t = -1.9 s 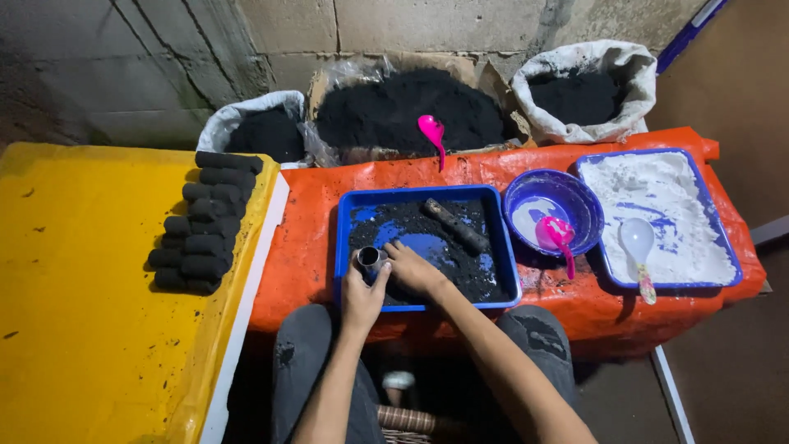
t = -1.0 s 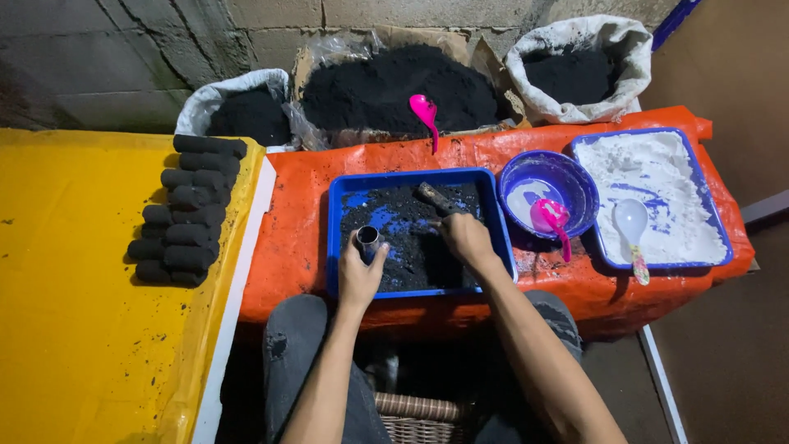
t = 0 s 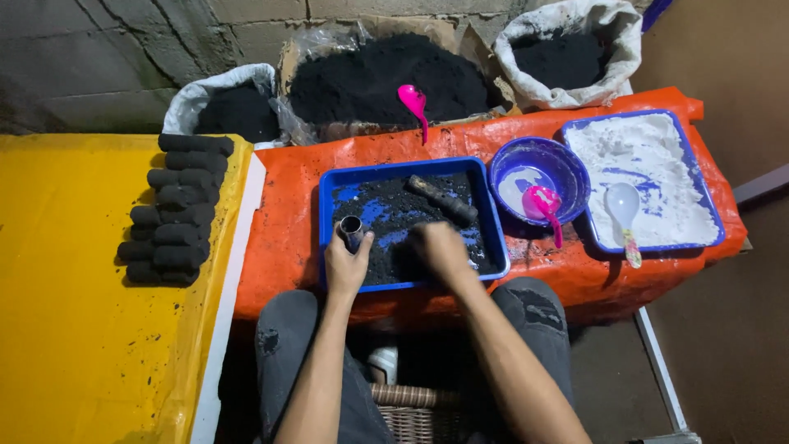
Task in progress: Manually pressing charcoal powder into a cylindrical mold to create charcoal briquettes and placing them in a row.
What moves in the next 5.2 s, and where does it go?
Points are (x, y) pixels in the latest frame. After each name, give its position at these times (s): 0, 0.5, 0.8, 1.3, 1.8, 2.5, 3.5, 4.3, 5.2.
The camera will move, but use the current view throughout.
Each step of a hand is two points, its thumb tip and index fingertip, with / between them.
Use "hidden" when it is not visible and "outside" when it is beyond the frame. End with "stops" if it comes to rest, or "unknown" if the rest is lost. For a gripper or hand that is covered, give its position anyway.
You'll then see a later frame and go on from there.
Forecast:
metal tube mold: (351, 232) (340, 233) (346, 226) (353, 221) (379, 219) (400, 210) (396, 213) stops
left hand: (372, 233)/(357, 223) (360, 232)/(346, 221) (364, 227)/(351, 216) (371, 223)/(359, 214) (394, 225)/(383, 212) (409, 230)/(404, 207) (408, 224)/(397, 230) (402, 229)/(400, 225) (404, 236)/(393, 222)
right hand: (415, 240)/(414, 239) (363, 268)/(368, 231) (380, 277)/(373, 264) (364, 276)/(359, 273) (437, 195)/(427, 203) (404, 175)/(401, 176) (407, 266)/(398, 254) (400, 197)/(403, 182) (396, 258)/(407, 243)

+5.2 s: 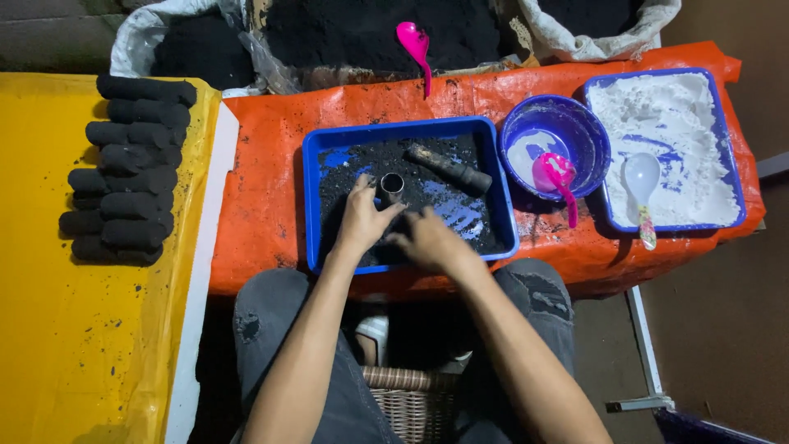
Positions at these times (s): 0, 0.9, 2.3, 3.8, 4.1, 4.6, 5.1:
left hand: (401, 213)/(389, 196) (402, 212)/(390, 196) (394, 215)/(379, 205) (376, 206)/(383, 203) (380, 203)/(383, 197) (396, 207)/(382, 195) (396, 207)/(376, 199)
right hand: (392, 239)/(405, 220) (420, 213)/(422, 198) (341, 273)/(346, 247) (399, 136)/(392, 149) (371, 164)/(372, 158) (385, 253)/(401, 232) (357, 267)/(361, 254)

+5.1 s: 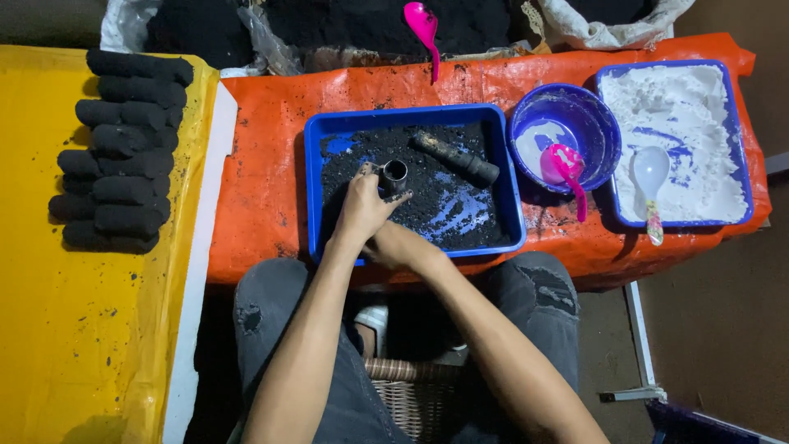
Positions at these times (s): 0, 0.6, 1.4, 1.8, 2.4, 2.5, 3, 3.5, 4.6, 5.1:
left hand: (403, 196)/(383, 187) (406, 193)/(396, 183) (382, 197)/(383, 191) (386, 200)/(386, 190) (388, 202)/(387, 192) (393, 201)/(390, 186) (396, 194)/(390, 193) (397, 195)/(393, 189) (401, 199)/(393, 183) (403, 198)/(396, 184)
right hand: (362, 256)/(365, 244) (451, 114)/(435, 128) (391, 198)/(400, 187) (409, 199)/(403, 190) (416, 197)/(403, 185) (415, 197)/(404, 185) (391, 183)/(395, 182) (393, 189)/(394, 181) (420, 166)/(433, 149) (413, 151)/(426, 148)

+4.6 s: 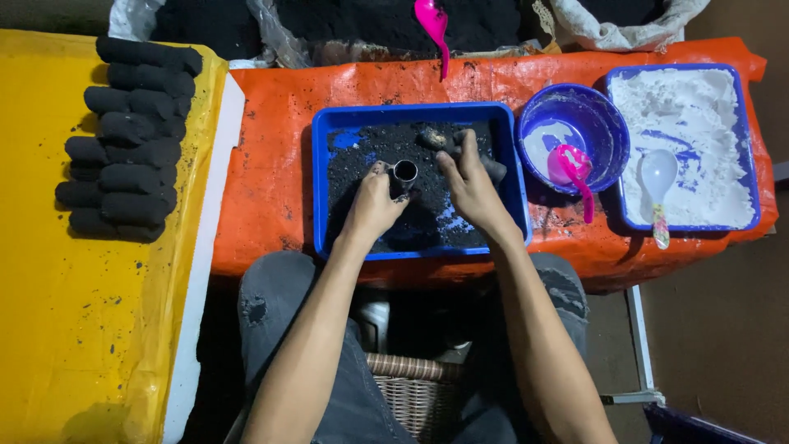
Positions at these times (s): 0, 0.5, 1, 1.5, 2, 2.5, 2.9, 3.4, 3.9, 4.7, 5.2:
left hand: (408, 195)/(401, 179) (410, 194)/(404, 179) (409, 202)/(406, 181) (405, 199)/(403, 179) (397, 203)/(401, 181) (398, 200)/(400, 180) (403, 196)/(405, 179) (386, 194)/(393, 183) (394, 194)/(402, 185) (403, 202)/(404, 185) (412, 194)/(403, 178)
right hand: (430, 162)/(443, 146) (424, 147)/(437, 144) (414, 155)/(424, 135) (426, 146)/(420, 161) (417, 148)/(405, 155) (415, 152)/(417, 164) (411, 164)/(405, 153) (400, 168)/(405, 146) (410, 162)/(410, 144) (405, 160)/(420, 164) (446, 176)/(451, 170)

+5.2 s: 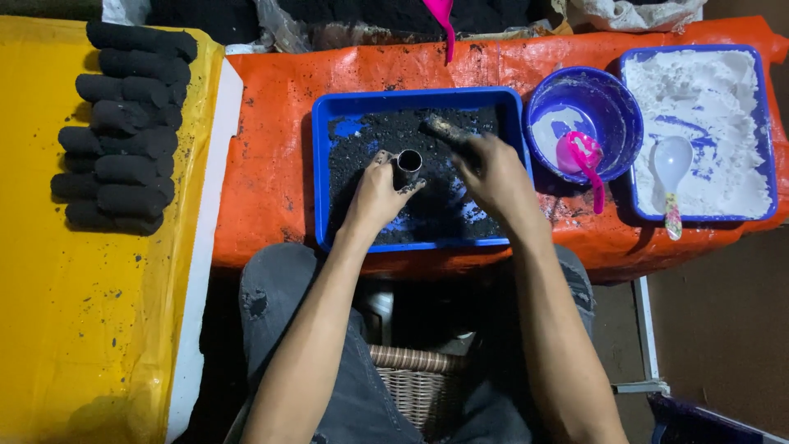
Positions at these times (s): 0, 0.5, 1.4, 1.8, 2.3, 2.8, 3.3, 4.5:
dark plunger rod: (464, 141) (464, 141) (464, 141) (464, 141) (464, 141) (464, 141) (464, 141) (430, 150)
left hand: (416, 184)/(406, 167) (417, 183)/(407, 169) (416, 184)/(400, 170) (419, 184)/(402, 171) (396, 184)/(396, 179) (405, 185)/(403, 177) (404, 184)/(404, 178) (419, 187)/(409, 179)
right hand: (450, 165)/(456, 158) (410, 232)/(415, 228) (378, 233)/(383, 229) (452, 116)/(461, 118) (430, 110)/(431, 103) (405, 171)/(404, 153) (411, 191)/(412, 179) (452, 158)/(456, 133)

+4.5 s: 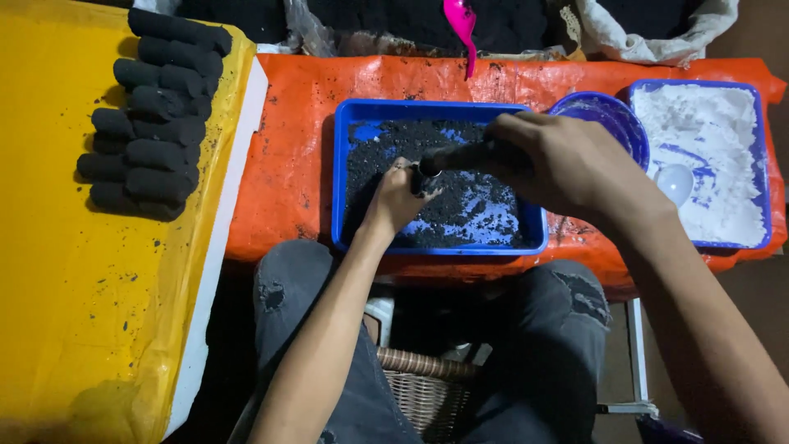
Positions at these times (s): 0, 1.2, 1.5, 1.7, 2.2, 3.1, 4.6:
dark plunger rod: (469, 155) (443, 149) (445, 156) (442, 157) (439, 158) (433, 157) (429, 161)
right hand: (487, 165)/(492, 142) (462, 139)/(457, 141) (453, 170)/(466, 151) (450, 167)/(458, 149) (439, 174)/(444, 155) (436, 163)/(444, 152) (431, 149)/(441, 131)

